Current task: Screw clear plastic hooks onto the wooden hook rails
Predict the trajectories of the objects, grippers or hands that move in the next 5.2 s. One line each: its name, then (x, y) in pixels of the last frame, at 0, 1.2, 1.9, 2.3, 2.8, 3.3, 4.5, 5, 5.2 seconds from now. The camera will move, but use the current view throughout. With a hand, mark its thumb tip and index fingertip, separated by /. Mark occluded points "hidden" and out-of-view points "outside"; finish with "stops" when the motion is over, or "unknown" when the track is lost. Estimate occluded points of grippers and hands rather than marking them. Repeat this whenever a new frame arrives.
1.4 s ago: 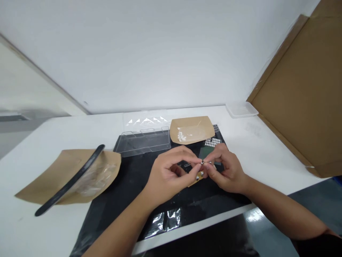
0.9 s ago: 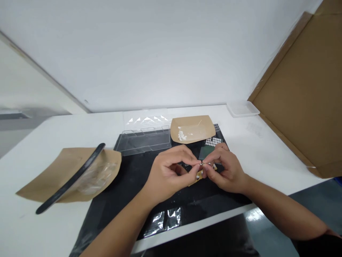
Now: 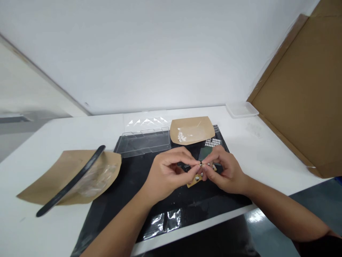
left hand: (200, 169)/(201, 166) (199, 172)/(200, 175) (200, 166)/(202, 166) (200, 165)/(203, 163) (197, 162)/(199, 162) (198, 162)/(199, 164) (197, 163)/(200, 163) stops
right hand: (203, 168)/(204, 167) (203, 174)/(206, 174) (203, 166)/(205, 176) (205, 164)/(208, 178) (202, 163)/(207, 177) (202, 164)/(204, 177) (201, 160)/(206, 176) (203, 156)/(207, 174) (203, 155)/(208, 174)

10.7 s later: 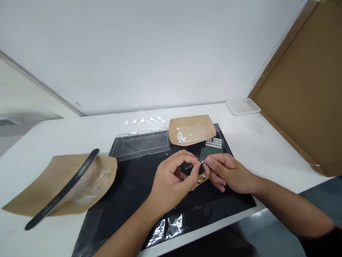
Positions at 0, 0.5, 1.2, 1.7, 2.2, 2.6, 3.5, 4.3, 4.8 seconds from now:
small metal peg with clear plastic hook: (203, 163) (204, 161) (204, 163) (202, 165) (200, 167) (203, 164) (205, 164) (207, 169) (213, 173)
left hand: (200, 165)/(200, 168) (200, 166)/(203, 162) (201, 167)/(204, 165) (199, 168)/(202, 167) (198, 168)/(200, 170) (200, 168)/(203, 167) (200, 165)/(205, 164) (202, 170)/(206, 166) (197, 164)/(205, 158)
right hand: (206, 159)/(208, 175) (205, 161)/(206, 175) (206, 166)/(204, 170) (205, 167)/(201, 169) (204, 169)/(201, 172) (205, 165)/(205, 174) (206, 165)/(202, 164) (207, 175)/(207, 170) (211, 178)/(212, 174)

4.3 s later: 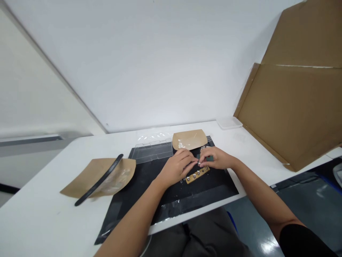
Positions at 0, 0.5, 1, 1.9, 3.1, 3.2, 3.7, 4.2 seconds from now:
wooden hook rail: (198, 174) (198, 174) (198, 174) (198, 174) (198, 174) (198, 174) (198, 175) (210, 170)
small metal peg with clear plastic hook: (199, 163) (204, 169) (204, 169) (206, 169) (208, 169) (208, 169) (207, 169) (219, 167)
left hand: (195, 163)/(198, 161) (192, 160)/(198, 157) (186, 159)/(199, 149) (189, 159)/(198, 153) (185, 152)/(191, 149) (186, 153)/(190, 150) (189, 154)/(189, 154) (182, 149)/(187, 144)
right hand: (199, 167)/(199, 166) (203, 173)/(204, 170) (203, 179)/(202, 171) (207, 177)/(203, 168) (211, 155)/(207, 144) (210, 163)/(205, 153) (207, 177)/(204, 168) (217, 170)/(217, 167)

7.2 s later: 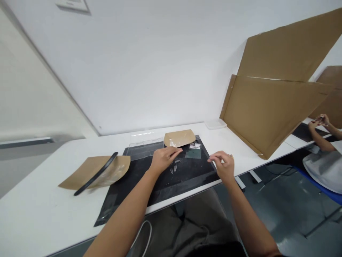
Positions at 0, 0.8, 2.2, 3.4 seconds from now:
right hand: (216, 155)/(215, 159) (182, 156)/(184, 159) (192, 147)/(180, 155) (191, 150)/(179, 145)

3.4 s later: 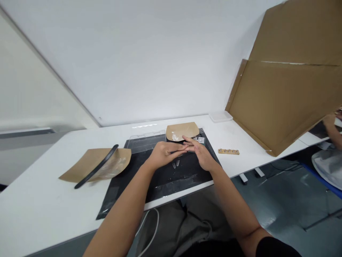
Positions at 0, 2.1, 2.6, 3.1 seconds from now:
left hand: (184, 152)/(187, 148) (146, 129)/(173, 124) (160, 135)/(126, 125) (173, 141)/(178, 129)
right hand: (195, 146)/(181, 139) (158, 139)/(157, 128) unknown

